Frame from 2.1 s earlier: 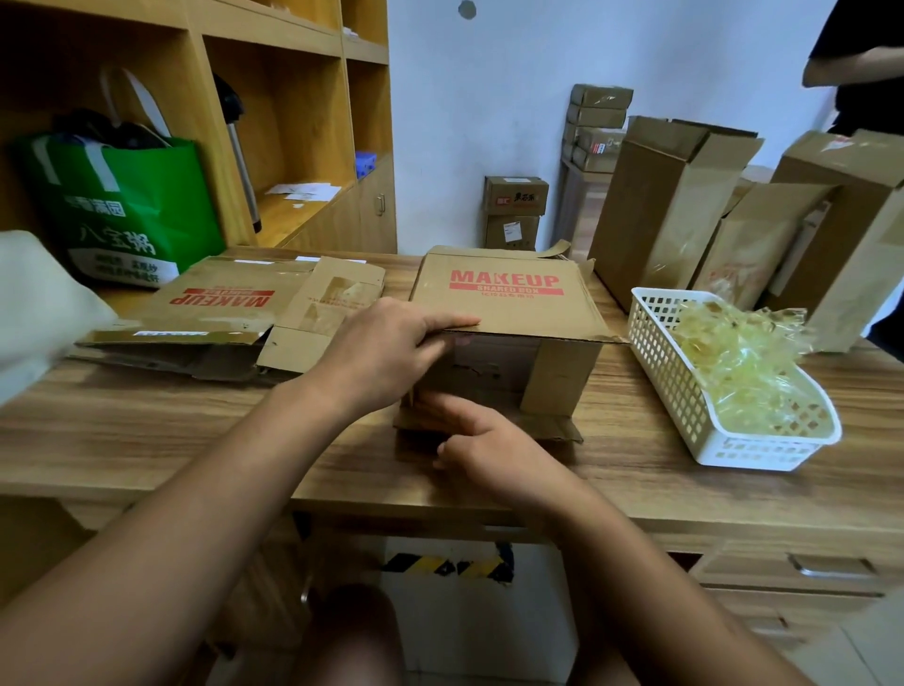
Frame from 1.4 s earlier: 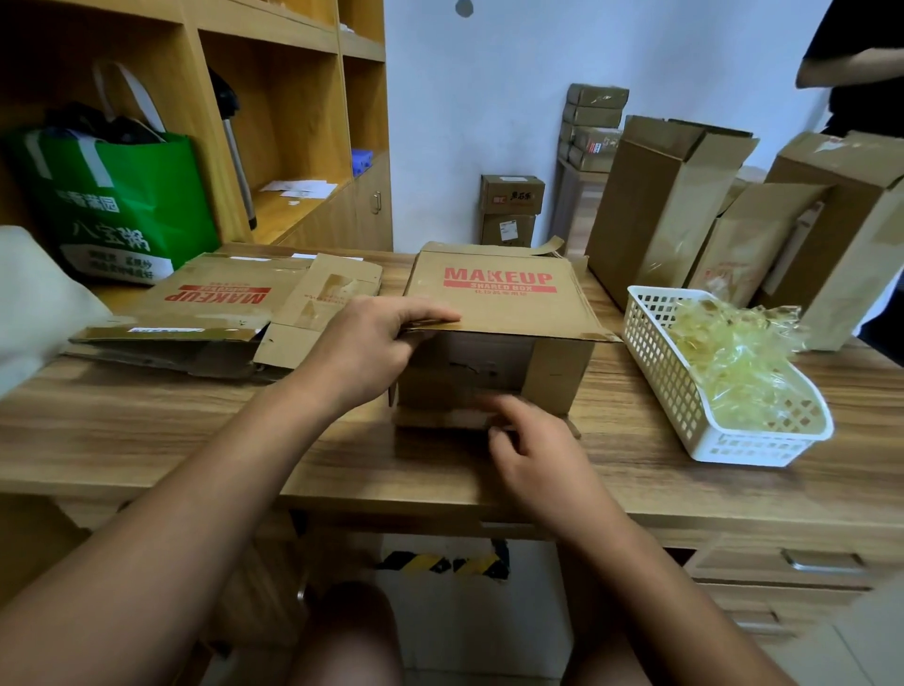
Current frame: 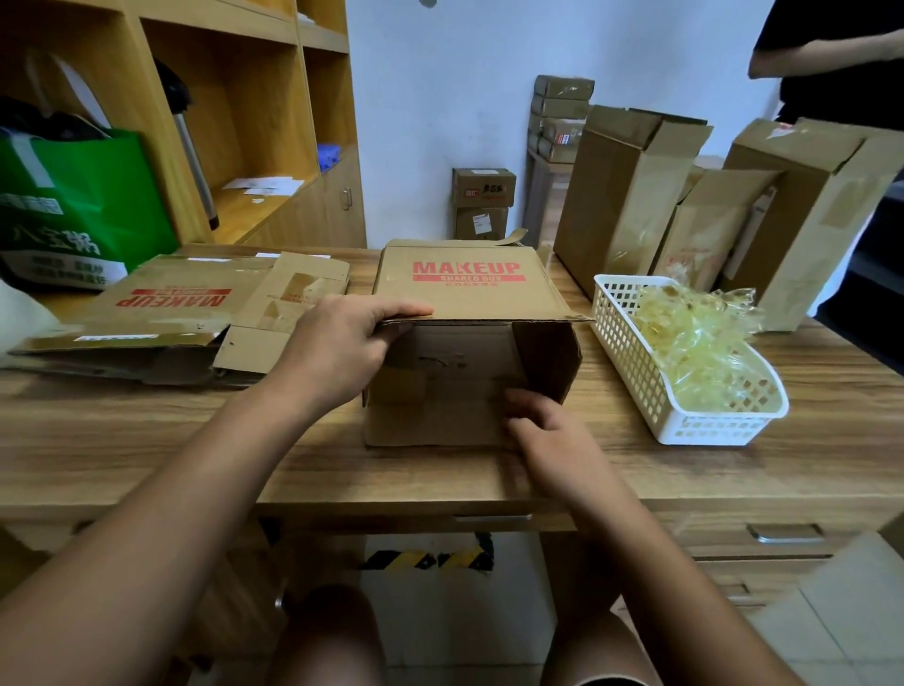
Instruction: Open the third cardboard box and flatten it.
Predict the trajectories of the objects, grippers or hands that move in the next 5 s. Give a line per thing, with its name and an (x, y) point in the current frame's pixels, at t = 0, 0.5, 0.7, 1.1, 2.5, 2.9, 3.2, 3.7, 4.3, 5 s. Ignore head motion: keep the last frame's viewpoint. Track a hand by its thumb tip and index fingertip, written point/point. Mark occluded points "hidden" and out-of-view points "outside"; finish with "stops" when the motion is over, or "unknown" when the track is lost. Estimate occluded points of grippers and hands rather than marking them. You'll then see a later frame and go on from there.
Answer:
cardboard box with red MAKEUP print: (473, 322) (464, 320) (477, 320) (481, 321) (454, 354) (453, 378) (454, 384) (458, 402) stops
left hand: (393, 321)/(426, 298) (384, 326)/(425, 299) (394, 348)/(431, 301) (376, 369)/(437, 305) (439, 406)/(449, 359) (434, 415)/(436, 373) (430, 419)/(437, 384) (426, 415)/(422, 366) stops
right hand: (514, 420)/(506, 389) (421, 409)/(411, 368) (410, 449)/(375, 402) (454, 414)/(455, 364) (508, 364)/(511, 328) (505, 406)/(509, 369) (505, 410)/(510, 386) (511, 398)/(520, 363) stops

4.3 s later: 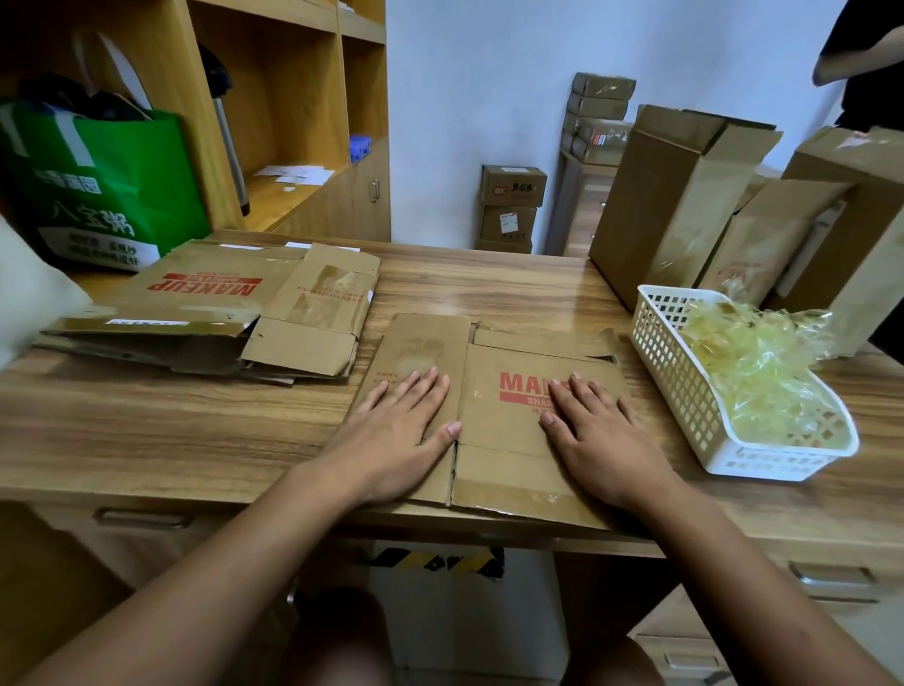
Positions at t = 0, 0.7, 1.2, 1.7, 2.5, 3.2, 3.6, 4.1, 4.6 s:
cardboard box with red MAKEUP print: (490, 413) (488, 411) (493, 419) (509, 424) (285, 270) (244, 314) stops
left hand: (458, 422)/(449, 369) (458, 425)/(448, 370) (445, 416)/(441, 375) (425, 430)/(416, 383) (148, 237)/(125, 182) (183, 296)/(181, 281) (200, 307)/(224, 285) (217, 309)/(223, 284) (217, 313)/(223, 286)
right hand: (547, 411)/(555, 372) (546, 412)/(554, 372) (554, 416)/(577, 379) (580, 453)/(602, 411) (370, 253)/(393, 231) (308, 300)/(317, 286) (281, 306)/(306, 279) (279, 306)/(299, 282) (277, 308)/(293, 284)

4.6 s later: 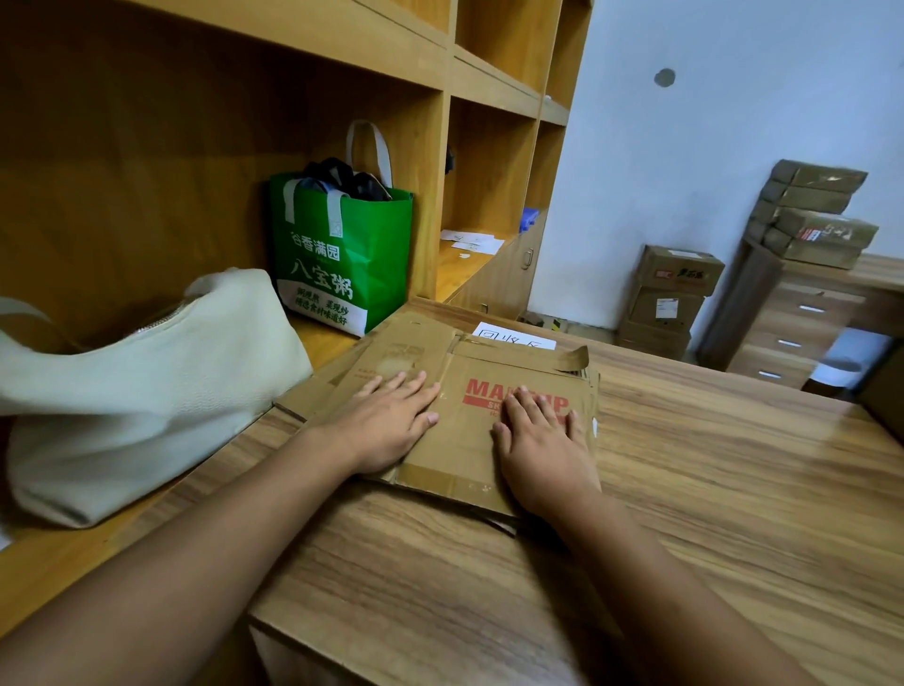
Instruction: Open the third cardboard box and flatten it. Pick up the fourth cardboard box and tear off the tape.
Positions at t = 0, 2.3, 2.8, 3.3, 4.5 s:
cardboard box with red MAKEUP print: (452, 410) (490, 392) stops
plain brown cardboard box: (886, 396) outside outside outside (881, 647)
right hand: (499, 419)/(510, 388) outside outside outside outside

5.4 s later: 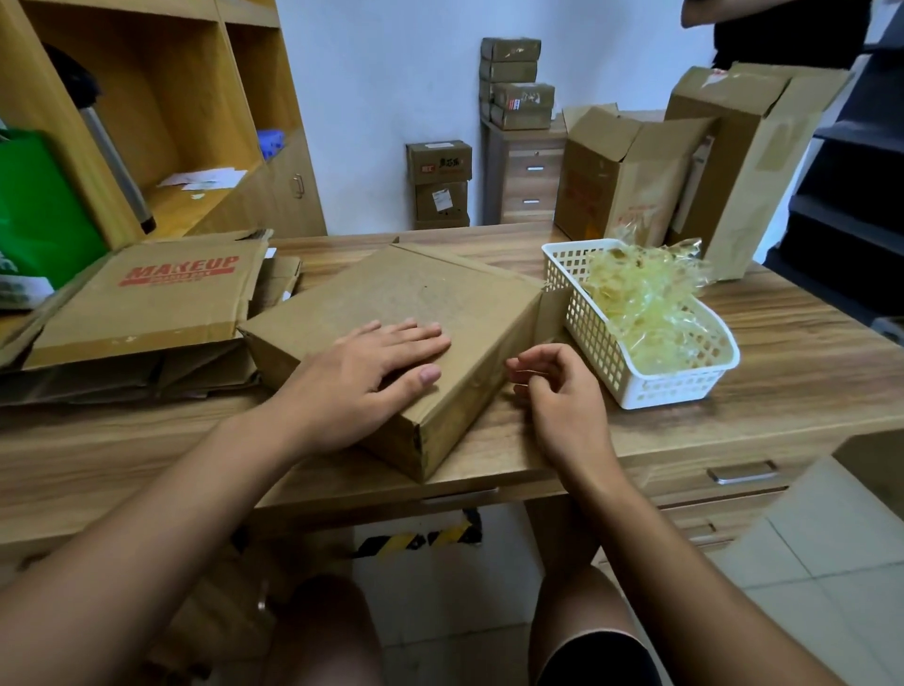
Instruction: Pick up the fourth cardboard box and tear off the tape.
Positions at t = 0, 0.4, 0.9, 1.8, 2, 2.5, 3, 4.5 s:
left hand: (433, 366)/(455, 330) (426, 360)/(452, 329) (424, 358)/(453, 332) (423, 356)/(452, 330) (422, 357)/(452, 329) (423, 358)/(453, 330) (419, 355)/(452, 333) (442, 329)/(452, 311)
right hand: (539, 385)/(521, 362) (521, 376)/(516, 358) (506, 370)/(510, 355) (507, 373)/(509, 364) (501, 390)/(504, 375) (489, 403)/(489, 392) (481, 440)/(478, 438) (491, 431)/(501, 442)

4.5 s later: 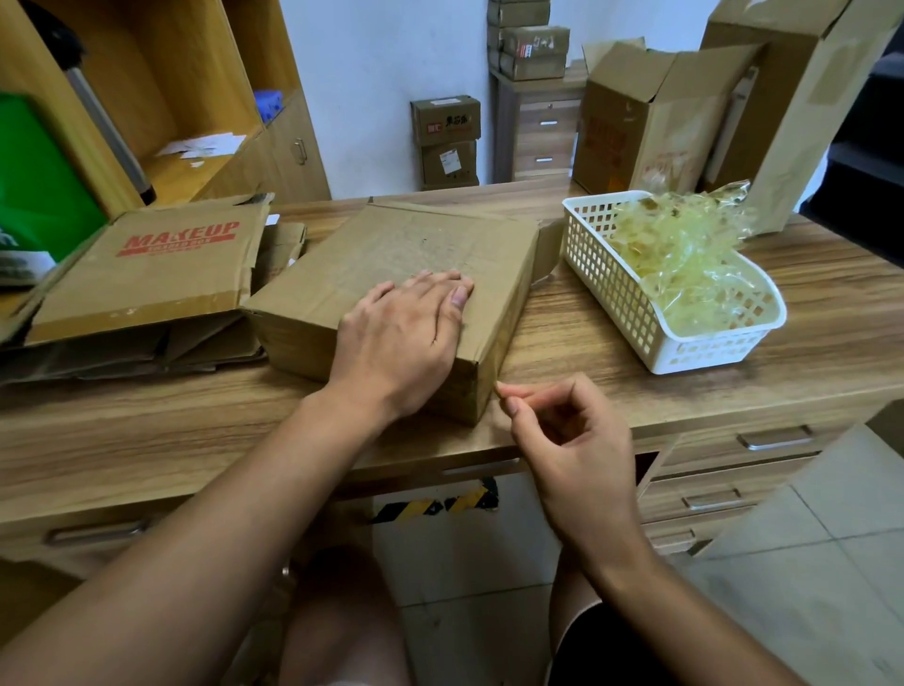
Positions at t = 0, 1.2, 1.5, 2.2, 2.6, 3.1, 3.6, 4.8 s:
strip of clear yellowish packing tape: (499, 389) (506, 420) (526, 378) (519, 370) (504, 370) (524, 360) (446, 380) (483, 319)
left hand: (458, 291)/(467, 272) (468, 281)/(465, 272) (498, 294)/(464, 283) (464, 317)/(468, 269) (471, 313)/(456, 271) (461, 322)/(459, 277) (469, 316)/(462, 276) (456, 324)/(453, 282)
right hand: (514, 399)/(525, 411) (526, 435)/(514, 425) (513, 381)/(536, 334) (525, 390)/(518, 389) (495, 387)/(506, 390) (526, 372)/(536, 393) (444, 389)/(453, 395) (493, 372)/(488, 301)

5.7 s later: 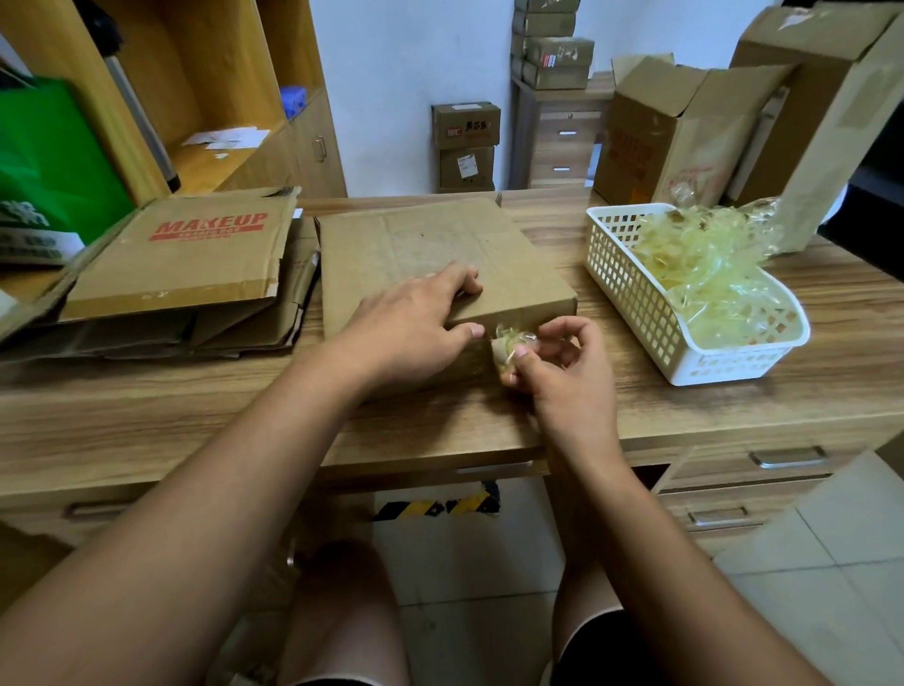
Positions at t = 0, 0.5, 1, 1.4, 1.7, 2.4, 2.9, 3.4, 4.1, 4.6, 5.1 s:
strip of clear yellowish packing tape: (511, 347) (506, 345) (522, 329) (437, 379) (488, 362) (490, 343) (439, 378) (460, 354) (462, 355) (482, 349) (473, 339)
left hand: (483, 324)/(480, 284) (482, 322)/(484, 277) (444, 328)/(479, 276) (455, 322)/(485, 273) (456, 323)/(479, 274) (455, 324)/(478, 276) (437, 310)/(462, 275) (442, 309)/(463, 274) (443, 303)/(469, 271) (422, 312)/(454, 293) (427, 331)/(452, 291)
right hand: (516, 348)/(538, 332) (486, 358)/(518, 331) (533, 337)/(531, 333) (440, 397)/(439, 382) (501, 362)/(505, 356) (485, 351)/(500, 331) (446, 390)/(436, 370) (482, 339)/(491, 327) (474, 359)/(465, 336) (493, 345)/(499, 331) (446, 361)/(486, 323)

